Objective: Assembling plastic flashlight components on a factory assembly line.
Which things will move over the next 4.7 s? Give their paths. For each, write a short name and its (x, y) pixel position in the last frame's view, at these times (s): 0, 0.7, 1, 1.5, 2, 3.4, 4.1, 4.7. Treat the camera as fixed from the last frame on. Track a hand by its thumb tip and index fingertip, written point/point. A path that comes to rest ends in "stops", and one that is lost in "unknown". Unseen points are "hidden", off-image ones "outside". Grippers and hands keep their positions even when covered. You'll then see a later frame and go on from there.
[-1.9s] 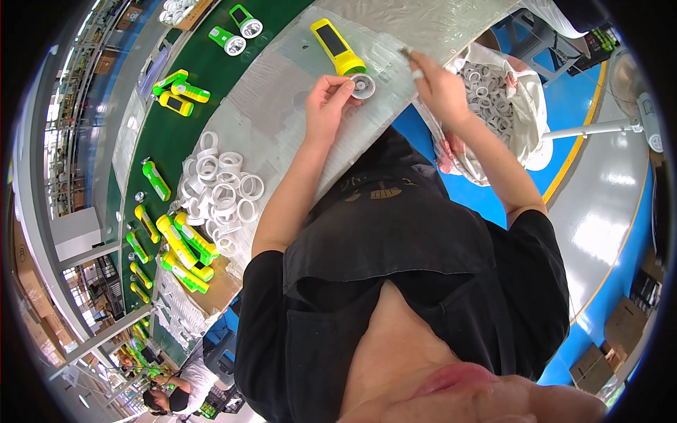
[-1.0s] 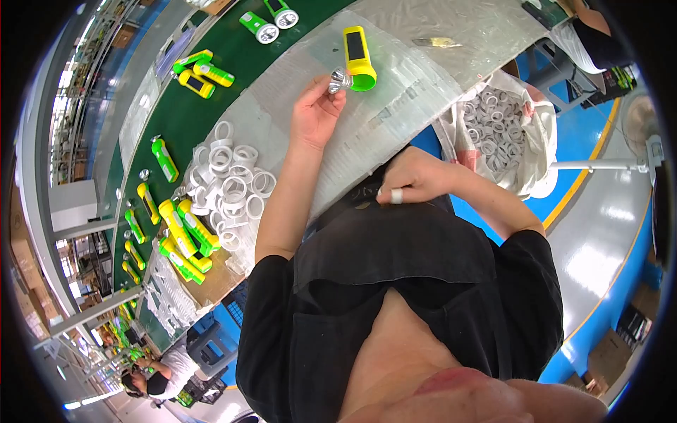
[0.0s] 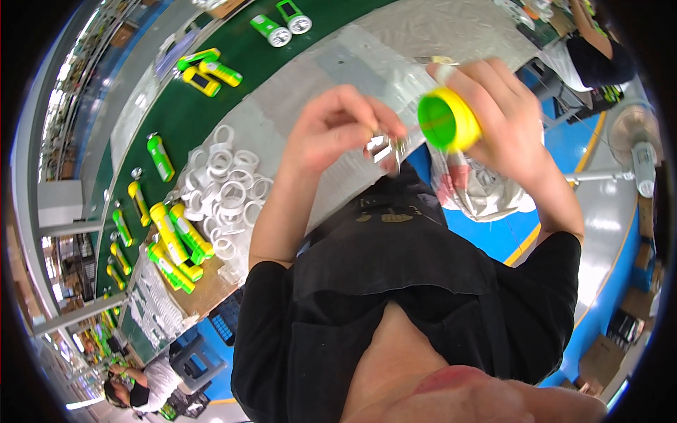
yellow and green flashlight: (451, 116) (447, 142) (414, 150) (353, 188) (364, 172) (324, 184) (320, 178) (302, 165)
silver reflector cup: (384, 150) (433, 97) (384, 130) (311, 179) (340, 140) (301, 155) (296, 152) (276, 137)
left hand: (365, 128)/(368, 125) (402, 111)/(415, 99) (357, 97)/(400, 107) (320, 180)/(323, 153) (331, 134)/(319, 107) (287, 164)/(301, 136) (281, 163)/(292, 133) (265, 152)/(272, 122)
right hand: (454, 115)/(444, 71) (437, 169)/(445, 123) (401, 175)/(404, 124) (324, 195)/(318, 165) (342, 140)/(329, 132) (302, 159)/(290, 149) (296, 163)/(286, 149) (274, 143)/(262, 135)

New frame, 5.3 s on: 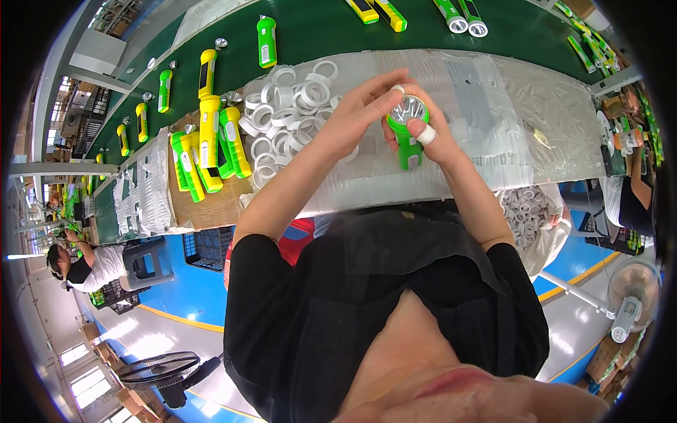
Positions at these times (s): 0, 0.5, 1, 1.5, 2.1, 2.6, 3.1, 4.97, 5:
yellow and green flashlight: (408, 135) (406, 134) (402, 115) (397, 114) (404, 118) (407, 125) (407, 123) (330, 1) (332, 0)
yellow and green flashlight: (390, 14) (390, 14) (390, 14) (390, 14) (390, 14) (390, 14) (390, 14) (421, 16) (423, 17)
white plastic ring: hidden hidden (324, 68) (384, 74) (397, 85) (416, 94) (423, 81) (335, 19) (337, 17)
silver reflector cup: (407, 110) (402, 110) (400, 86) (393, 83) (396, 82) (417, 87) hidden hidden hidden
left hand: (392, 86)/(402, 69) (380, 85)/(390, 67) (334, 68)/(323, 51) (384, 96)/(386, 72) (393, 110)/(400, 82) (427, 114)/(417, 84) (434, 104)/(427, 78) (343, 27)/(335, 12) (346, 25)/(338, 10)
right hand: (413, 120)/(390, 96) (404, 117)/(389, 95) (393, 91)/(390, 74) (387, 91)/(382, 72) (405, 97)/(409, 61) (435, 99)/(421, 76) (429, 83)/(449, 63) (404, 6)/(419, 5) (406, 6)/(420, 5)

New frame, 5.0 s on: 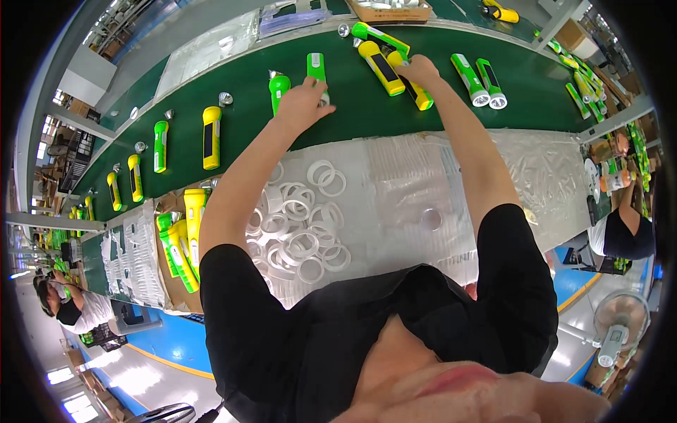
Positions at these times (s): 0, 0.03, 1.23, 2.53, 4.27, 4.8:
yellow and green flashlight: (316, 76) (319, 76) (352, 104) stops
yellow and green flashlight: (411, 82) (414, 84) (417, 316) (425, 304) (404, 253) (405, 239)
white plastic ring: (322, 99) (324, 98) (355, 115) stops
white plastic ring: hidden hidden hidden hidden (414, 223) (421, 202)
left hand: (330, 102)/(321, 82) (333, 100)/(324, 80) (413, 272)/(423, 256) (416, 268)/(437, 246) (412, 245)/(414, 216) (425, 233)/(422, 207)
right hand: (393, 68)/(408, 64) (395, 69)/(410, 64) (409, 269)/(401, 242) (425, 261)/(410, 241) (421, 221)/(427, 180) (423, 202)/(439, 174)

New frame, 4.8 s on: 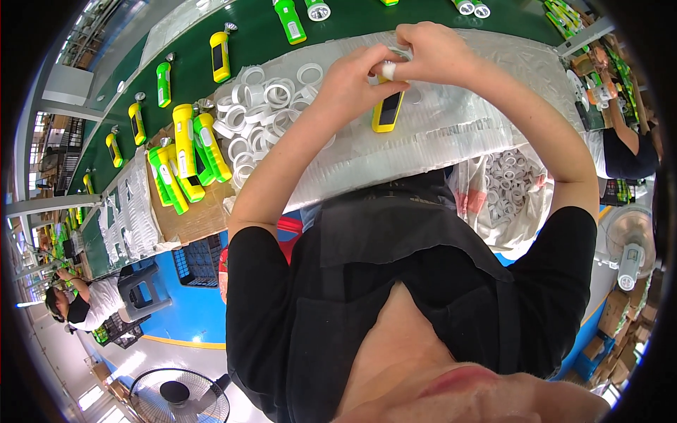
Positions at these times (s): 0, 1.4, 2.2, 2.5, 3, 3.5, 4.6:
yellow and green flashlight: (388, 102) (302, 45) (268, 21) stops
yellow and green flashlight: outside outside (377, 11) (405, 69) (413, 163) (438, 161) (383, 122)
white plastic ring: (394, 58) (259, 36) stops
left hand: (406, 91)/(396, 65) (276, 20)/(273, 14) (330, 3)/(336, 15) (373, 52)/(387, 66) (412, 116)/(421, 99) (413, 103)/(409, 80) (367, 80)/(382, 60)
right hand: (399, 68)/(410, 47) (349, 28)/(355, 26) (363, 21)/outside (387, 85)/(400, 46) (417, 114)/(403, 105) (449, 122)/(432, 113) (376, 78)/(360, 73)

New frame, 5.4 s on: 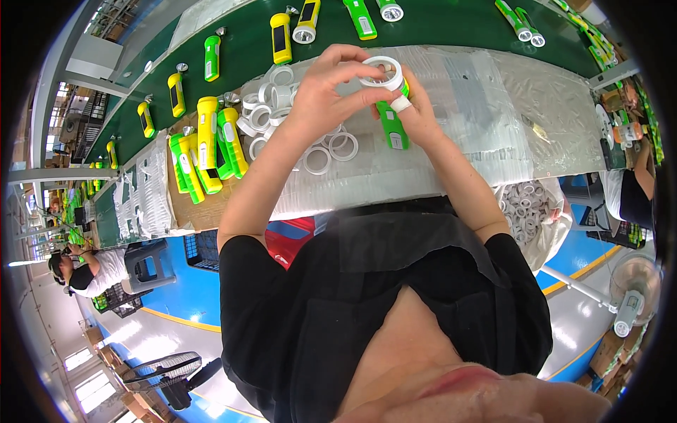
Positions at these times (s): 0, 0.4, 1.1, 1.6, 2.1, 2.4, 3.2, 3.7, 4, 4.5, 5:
yellow and green flashlight: (394, 116) (396, 117) (406, 124) (408, 125) (405, 120) (406, 119) (408, 123) (400, 114) (406, 140) (272, 30) (285, 36)
green and yellow flashlight: outside outside outside outside outside outside outside outside outside outside (462, 14)
white plastic ring: (381, 73) (387, 80) (417, 87) (420, 86) (413, 82) (411, 85) (418, 88) (392, 89) (382, 120) (265, 51) (283, 48)
left hand: (381, 93)/(381, 74) (388, 107)/(392, 83) (425, 115)/(419, 87) (430, 113)/(424, 85) (423, 106)/(413, 78) (421, 111)/(410, 82) (425, 110)/(419, 83) (420, 102)/(410, 81) (390, 127)/(412, 96) (274, 46)/(263, 36) (366, 35)/(357, 17)
right hand: (383, 86)/(376, 69) (401, 87)/(399, 57) (415, 102)/(432, 75) (417, 94)/(446, 70) (410, 95)/(425, 68) (423, 96)/(427, 51) (415, 92)/(416, 36) (377, 134)/(388, 113) (409, 180)/(392, 164) outside (448, 16)/outside

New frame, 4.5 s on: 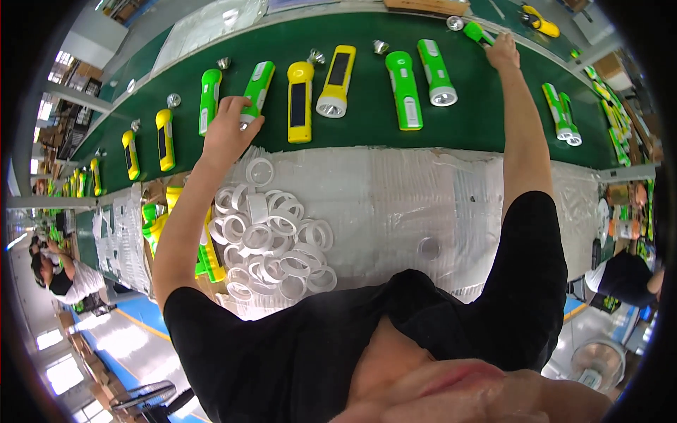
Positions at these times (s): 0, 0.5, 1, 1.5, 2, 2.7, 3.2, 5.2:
yellow and green flashlight: (255, 93) (266, 117) stops
green and yellow flashlight: (483, 38) (490, 108) (438, 312) (405, 346) (428, 341) (384, 357) (387, 305) (404, 297)
white plastic ring: (245, 122) (263, 165) stops
white plastic ring: hidden hidden hidden hidden hidden (317, 292) (324, 278) (437, 288)
left hand: (256, 115)/(244, 99) (366, 153)/(360, 118) (427, 241)/(422, 215) (419, 305)/(440, 273) (427, 252)/(436, 227) (389, 317)/(412, 300) (319, 275)/(345, 265) (431, 290)/(434, 269)
right hand: (484, 43)/(500, 31) (473, 104)/(489, 77) (424, 291)/(447, 250) (425, 300)/(414, 271) (447, 303)/(438, 277) (397, 310)/(387, 284) (398, 278)/(393, 236) (431, 268)/(460, 245)

